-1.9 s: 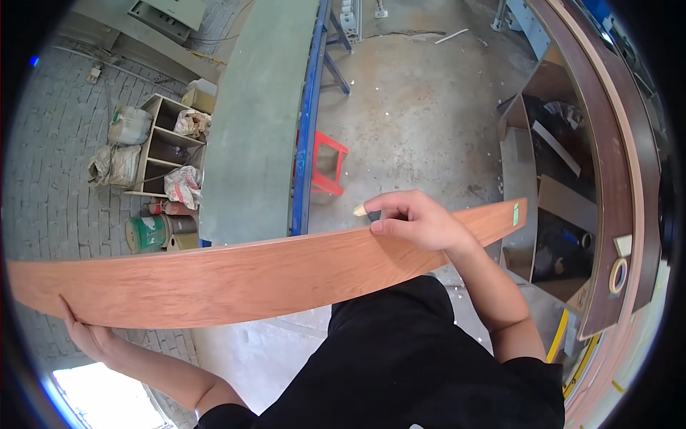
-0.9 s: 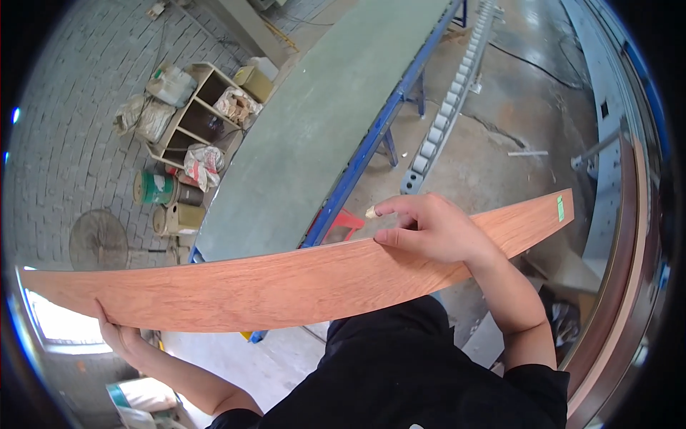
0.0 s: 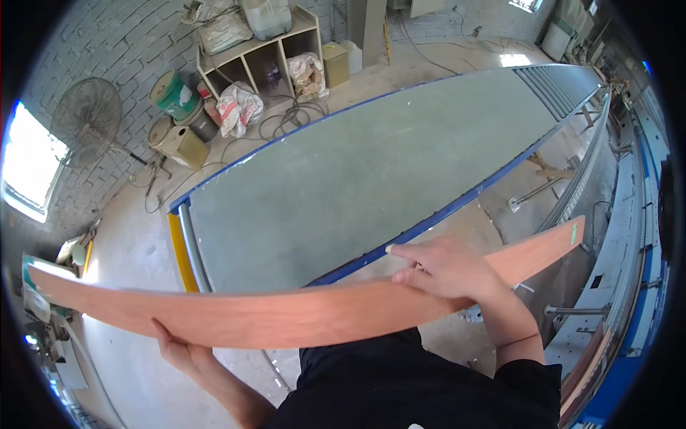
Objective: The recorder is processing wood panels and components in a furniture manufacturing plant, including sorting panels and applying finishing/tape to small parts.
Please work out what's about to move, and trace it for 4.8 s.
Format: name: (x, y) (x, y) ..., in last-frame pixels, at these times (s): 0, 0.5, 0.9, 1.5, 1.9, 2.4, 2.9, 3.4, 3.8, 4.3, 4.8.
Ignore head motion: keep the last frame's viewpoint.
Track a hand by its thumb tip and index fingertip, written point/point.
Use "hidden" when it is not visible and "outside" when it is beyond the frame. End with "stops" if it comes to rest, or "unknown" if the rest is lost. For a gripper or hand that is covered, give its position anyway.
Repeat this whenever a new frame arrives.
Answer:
long reddish wood-grain plank with green label: (316, 315) (285, 264) (213, 254) (247, 266) (355, 186) (380, 190) (354, 238) (363, 230) (334, 229) (348, 222) (394, 196)
left hand: (157, 318)/(161, 301) (232, 267)/(239, 256) (270, 234)/(274, 222) (212, 272)/(220, 260) (190, 293)/(200, 277) (269, 253)/(279, 247) (322, 261)/(330, 264) (285, 308)/(277, 311) (260, 268)/(249, 263) (253, 272)/(251, 271) (246, 261)/(247, 262)
right hand: (399, 273)/(397, 245) (406, 200)/(401, 184) (308, 181)/(312, 179) (341, 188)/(343, 192) (349, 180)/(362, 182) (368, 171)/(377, 178) (370, 195)/(376, 194) (384, 194)/(382, 181) (423, 281)/(427, 265) (405, 346)/(415, 338) (358, 392)/(367, 392)

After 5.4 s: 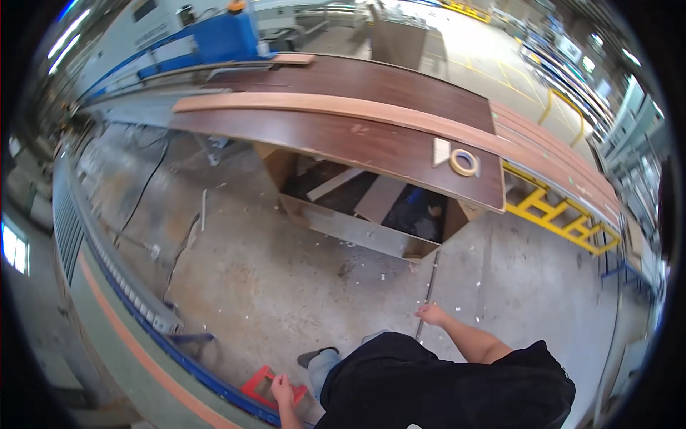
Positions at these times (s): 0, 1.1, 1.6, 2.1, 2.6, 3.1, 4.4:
small pale angled wood block: (441, 151) (441, 151) (443, 150) (402, 178) (303, 420) outside hidden
left hand: (283, 375)/(284, 375) (436, 169)/(433, 151) (435, 170)/(437, 156) (407, 195)/(393, 189) (310, 412)/(313, 420) outside (411, 249)/(410, 243)
right hand: (412, 317)/(415, 315) (474, 186)/(478, 181) (469, 174)/(475, 163) (477, 175)/(478, 163) (456, 167)/(459, 154) (389, 262)/(377, 242) (495, 291)/(497, 290)

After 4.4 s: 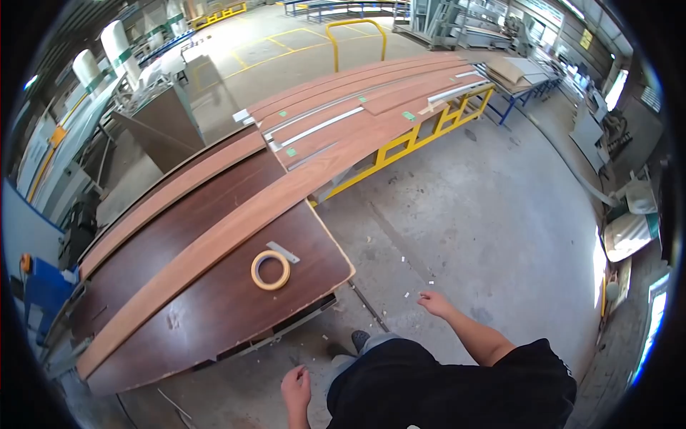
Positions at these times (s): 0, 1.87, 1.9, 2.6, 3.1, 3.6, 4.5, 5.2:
long reddish plank with mitred end piece and green label: (268, 204) (338, 140) (340, 140) (343, 146) (340, 150) (340, 151) (339, 150) (353, 137)
long strip of beige masking tape: hidden (430, 80) (430, 81) (436, 90) (437, 92) (436, 95) (438, 93) (443, 77)
left hand: (306, 374)/(300, 369) (421, 121)/(414, 119) (422, 121)/(415, 119) (421, 123)/(416, 124) (420, 122)/(416, 123) (420, 124)/(415, 125) (422, 122)/(421, 122) (440, 109)/(439, 106)
right hand: (416, 303)/(418, 294) (428, 99)/(420, 93) (427, 100)/(417, 94) (425, 107)/(413, 105) (424, 107)/(414, 106) (424, 109)/(414, 108) (423, 112)/(409, 110) (425, 105)/(415, 101)

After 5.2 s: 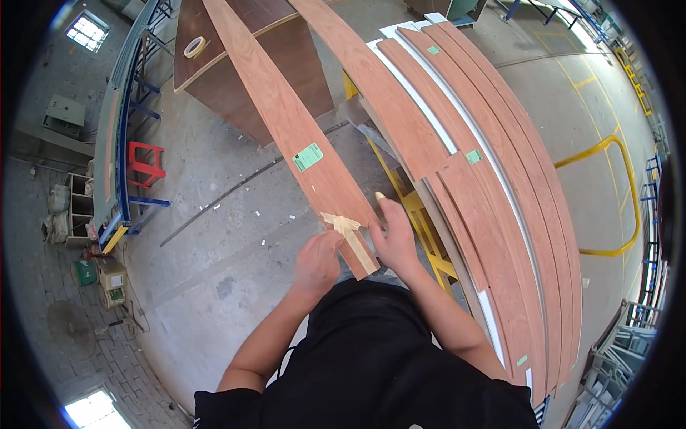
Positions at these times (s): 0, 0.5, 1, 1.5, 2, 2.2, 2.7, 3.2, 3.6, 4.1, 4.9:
long reddish plank with mitred end piece and green label: (250, 59) (244, 61) (245, 65) (250, 65) (251, 66) (251, 67) (253, 73) (256, 72) (252, 77) (279, 85) (275, 94)
long strip of beige masking tape: (349, 236) (350, 242) (374, 277) (398, 291) (400, 272) (391, 245) hidden hidden hidden hidden hidden
short strip of beige masking tape: (341, 221) (331, 219) (344, 222) (348, 222) (350, 222) (352, 223) (353, 223) (359, 225) (363, 230) (378, 237) (370, 249)
left hand: (338, 242)/(340, 237) (303, 223)/(293, 208) (341, 227)/(347, 222) (341, 227)/(347, 221) (345, 232)/(349, 222) (348, 244)/(363, 229) (342, 239)/(362, 235) (332, 193)/(343, 185) (334, 178)/(342, 173) (345, 179)/(350, 177) (321, 186)/(327, 192)
right hand: (375, 222)/(379, 197) (353, 238)/(338, 225) (387, 291)/(376, 282) (417, 311)/(405, 305) (410, 287)/(405, 270) (393, 263)/(394, 243) (368, 234)/(367, 221) (363, 206)/(367, 190) (362, 195)/(357, 189) (363, 197)/(357, 194) (347, 185)/(346, 187)

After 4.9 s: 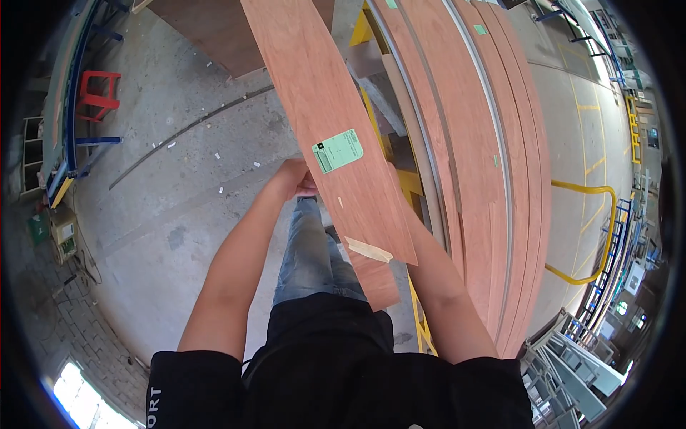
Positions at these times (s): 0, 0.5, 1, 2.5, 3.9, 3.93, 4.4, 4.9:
long reddish plank with mitred end piece and green label: (281, 21) (291, 4) (281, 12) outside outside stops
left hand: (317, 157)/(322, 163) (342, 146)/(344, 140) (347, 196)/(352, 187) (350, 234)/(350, 227) (341, 246)/(335, 231) (342, 246)/(336, 230) (346, 251)/(340, 238) (337, 241)/(335, 235)
right hand: (356, 167)/(353, 168) (372, 170)/(362, 164) (363, 205)/(357, 195) (395, 226)/(416, 204) (388, 222)/(398, 205) (388, 221)/(398, 205) (390, 227)/(400, 208) (391, 228)/(397, 209)

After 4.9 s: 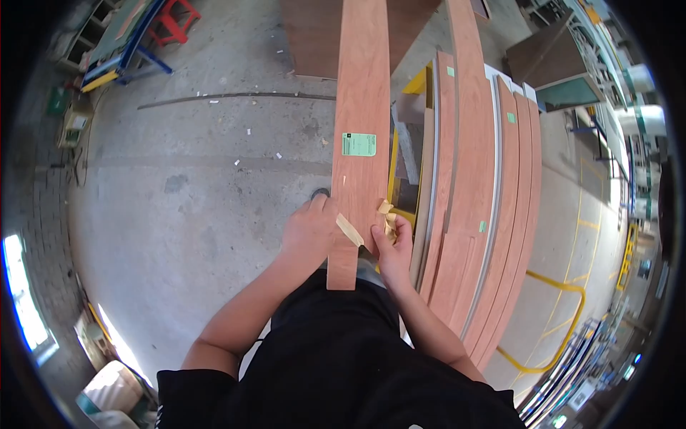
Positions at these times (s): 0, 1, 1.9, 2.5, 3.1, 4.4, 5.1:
long reddish plank with mitred end piece and green label: (364, 15) outside outside (361, 2) outside outside outside
long strip of beige masking tape: (387, 217) (383, 203) (369, 248) (359, 252) (351, 254) (227, 267) (192, 237)
short strip of beige masking tape: (349, 230) (353, 233) (361, 241) hidden hidden (227, 267) (192, 237)
left hand: (330, 217)/(331, 211) (346, 239)/(346, 232) (357, 259)/(337, 237) (354, 254)/(319, 219) (326, 241)/(333, 235) (231, 246)/(238, 248) (190, 213)/(192, 227)
right hand: (375, 228)/(385, 216) (370, 213)/(380, 202) (361, 251)/(363, 220) (353, 191)/(340, 188) (337, 258)/(334, 241) (236, 271)/(223, 253) (264, 274)/(277, 257)

